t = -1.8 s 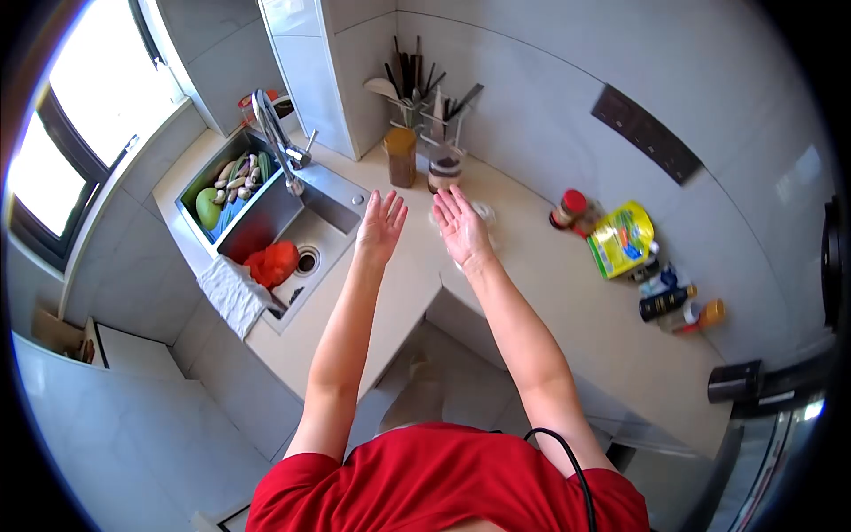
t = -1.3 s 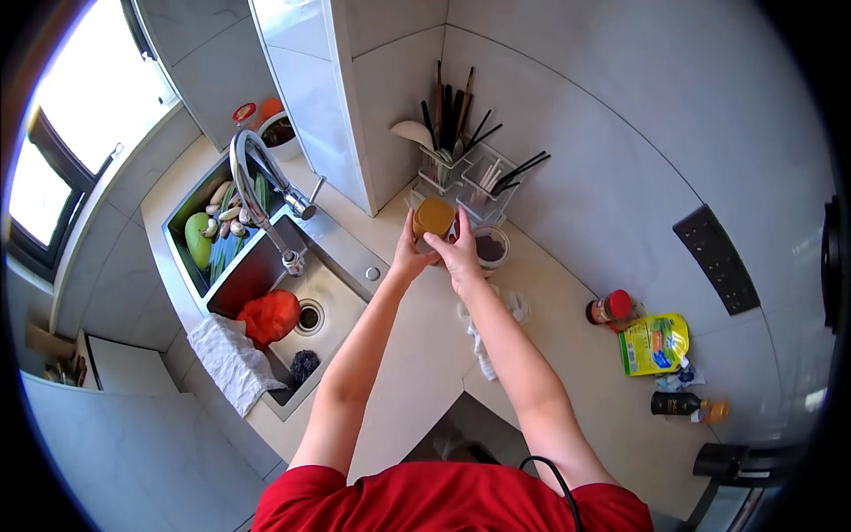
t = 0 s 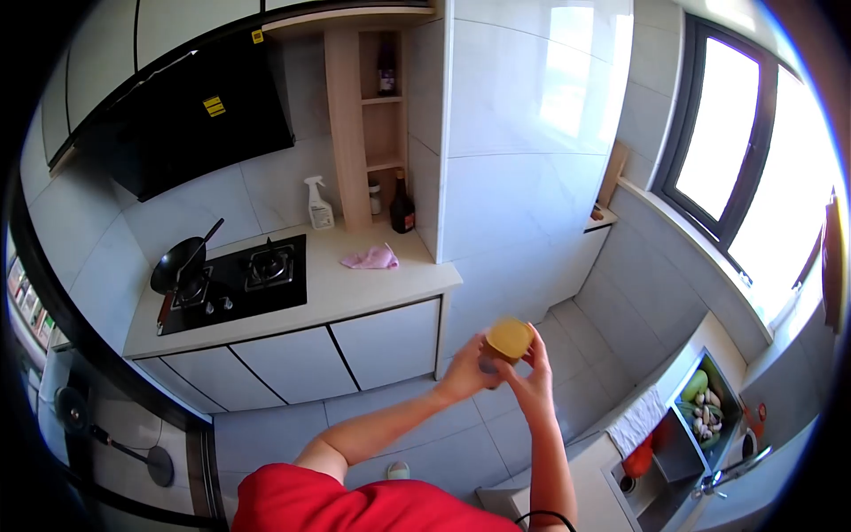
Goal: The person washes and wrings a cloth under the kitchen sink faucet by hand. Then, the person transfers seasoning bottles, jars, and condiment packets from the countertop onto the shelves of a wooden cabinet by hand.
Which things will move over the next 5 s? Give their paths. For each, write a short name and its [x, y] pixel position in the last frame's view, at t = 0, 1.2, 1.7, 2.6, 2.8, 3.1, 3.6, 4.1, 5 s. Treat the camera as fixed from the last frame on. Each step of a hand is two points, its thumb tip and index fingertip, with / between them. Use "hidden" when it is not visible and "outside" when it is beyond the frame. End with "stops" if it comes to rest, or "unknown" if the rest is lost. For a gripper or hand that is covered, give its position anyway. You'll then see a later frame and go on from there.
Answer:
tall jar with yellow lid: [504, 347] [382, 78] [377, 77] [370, 76] stops
left hand: [506, 374]/[499, 332] [386, 81]/[376, 75] [378, 79]/[363, 73] [373, 100]/[372, 85] [375, 103]/[372, 89] [375, 100]/[374, 95] [413, 194]/[434, 195] [603, 412]/[625, 434] outside
right hand: [499, 362]/[530, 325] [384, 90]/[393, 76] [379, 83]/[388, 72] [379, 93]/[377, 83] [380, 92]/[377, 85] [384, 102]/[382, 90] [471, 205]/[466, 196] [628, 508]/[640, 487] unknown

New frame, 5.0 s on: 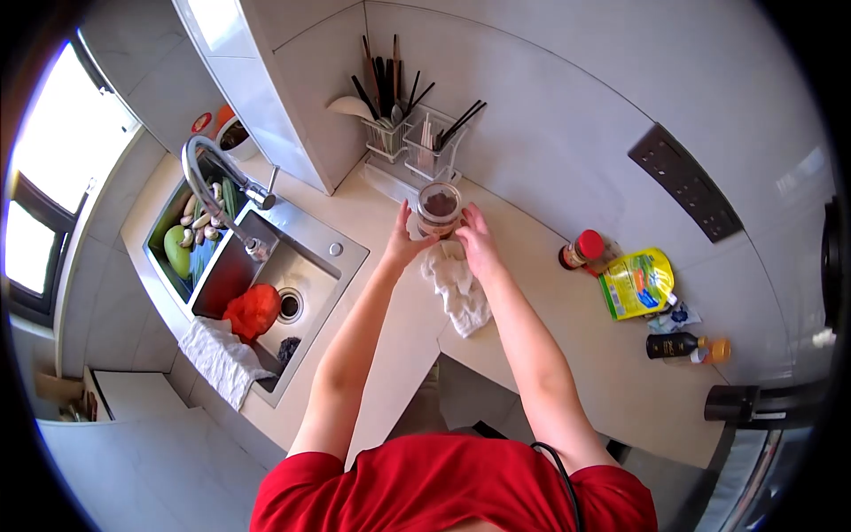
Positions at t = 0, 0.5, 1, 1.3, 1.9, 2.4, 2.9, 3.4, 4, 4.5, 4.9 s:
clear jar with beige label: [439, 210] [431, 213] [306, 443] outside outside hidden hidden hidden hidden hidden hidden
left hand: [437, 240]/[404, 200] [438, 241]/[413, 202] [334, 453]/[279, 447] outside outside unknown
right hand: [459, 227]/[470, 205] [439, 237]/[443, 198] [326, 467]/[299, 437] outside outside unknown

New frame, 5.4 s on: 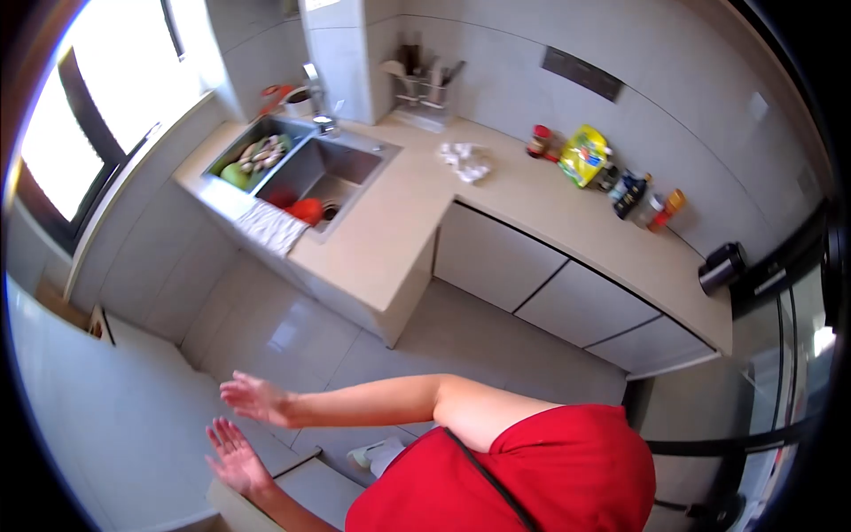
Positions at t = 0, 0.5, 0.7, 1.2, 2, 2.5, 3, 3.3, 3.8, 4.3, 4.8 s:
small jar with red lid: [539, 141] [539, 141] [539, 141] [539, 141] [538, 140] [496, 147] [289, 372] outside hidden hidden hidden
left hand: [206, 455]/[211, 428] [382, 176]/[405, 174] [452, 133]/[472, 140] [521, 128]/[517, 134] [531, 129]/[530, 134] [488, 144]/[485, 146] [288, 407]/[280, 390] outside unknown
right hand: [235, 373]/[221, 388] [491, 172]/[467, 169] [545, 157]/[524, 152] [564, 145]/[560, 145] [535, 143]/[543, 137] [500, 159]/[502, 143] [312, 380]/[290, 361] outside/[210, 523] unknown

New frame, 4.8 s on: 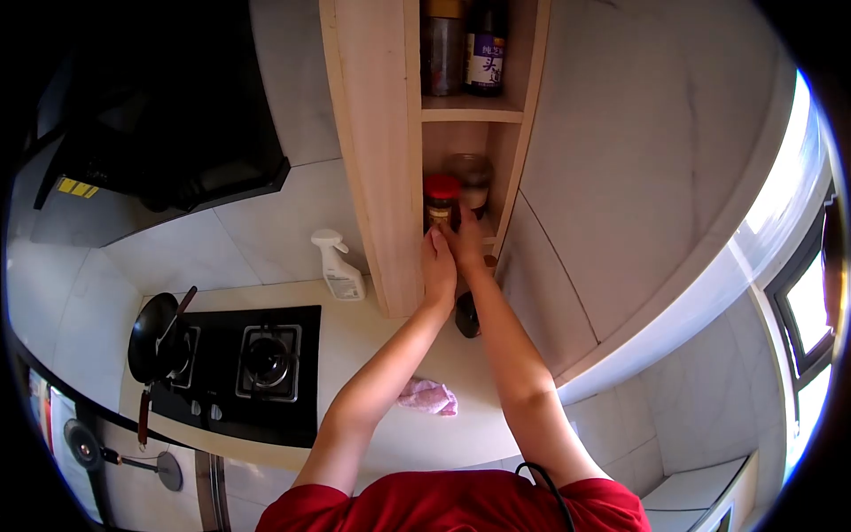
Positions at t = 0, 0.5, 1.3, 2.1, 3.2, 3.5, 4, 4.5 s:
left hand: [439, 231]/[441, 222] [415, 226]/[430, 217] [431, 219]/[436, 204] [429, 227]/[426, 216] outside unknown
right hand: [440, 221]/[455, 201] [485, 215]/[460, 207] [471, 208]/[447, 203] [487, 216]/[465, 211] unknown

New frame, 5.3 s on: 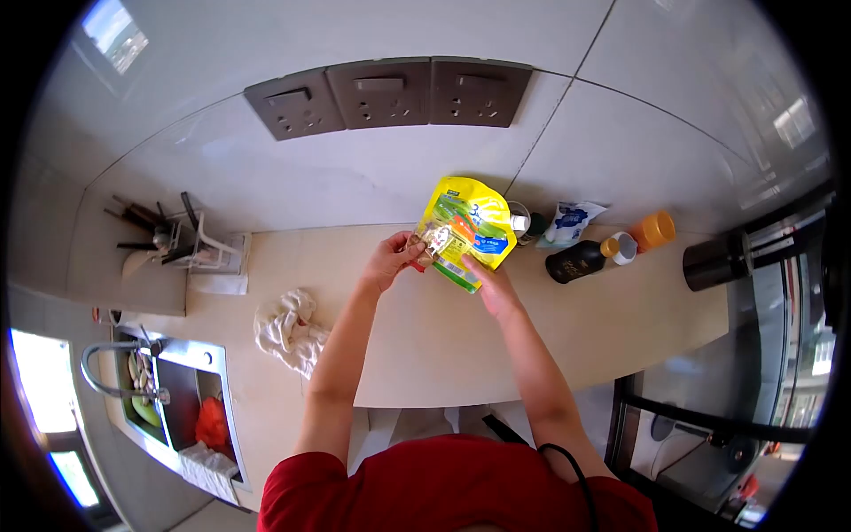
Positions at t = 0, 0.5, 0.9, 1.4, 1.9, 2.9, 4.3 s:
small clear and red seasoning packet: [432, 246] [319, 429] outside outside hidden hidden hidden
yellow spouted pouch: [469, 230] [315, 376] outside hidden hidden hidden hidden
left hand: [422, 247]/[424, 241] [311, 429]/[313, 416] outside unknown
right hand: [466, 258]/[466, 245] [366, 396]/[353, 383] outside outside unknown

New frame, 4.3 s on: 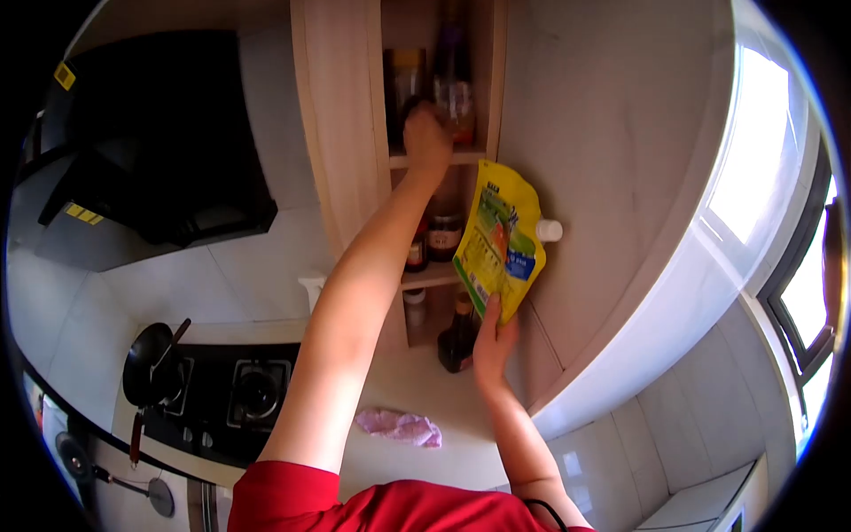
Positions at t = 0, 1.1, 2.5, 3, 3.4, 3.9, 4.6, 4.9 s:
clear jar with beige label: [444, 230] [444, 230] [444, 230] [444, 230] [444, 230] [433, 214] [439, 229] [439, 229]
small jar with red lid: [416, 247] [415, 225] [414, 226] [415, 229] [414, 230] [406, 229] [413, 233] [413, 235]
yellow spouted pouch: [501, 241] [444, 227] [438, 223] [442, 234] [467, 226] [457, 215] [455, 220] [460, 226]
left hand: [448, 119]/[431, 112] [421, 243]/[423, 235] [421, 243]/[424, 234] [420, 239]/[422, 230] [422, 234]/[423, 229] [446, 238]/[443, 225] [418, 260]/[426, 242] [416, 259]/[425, 245]
right hand: [494, 300]/[493, 290] [452, 277]/[450, 272] [442, 268]/[448, 277] [457, 261]/[461, 267] [475, 286]/[482, 271] [466, 273]/[473, 255] [461, 275]/[464, 264] [465, 272]/[473, 265]

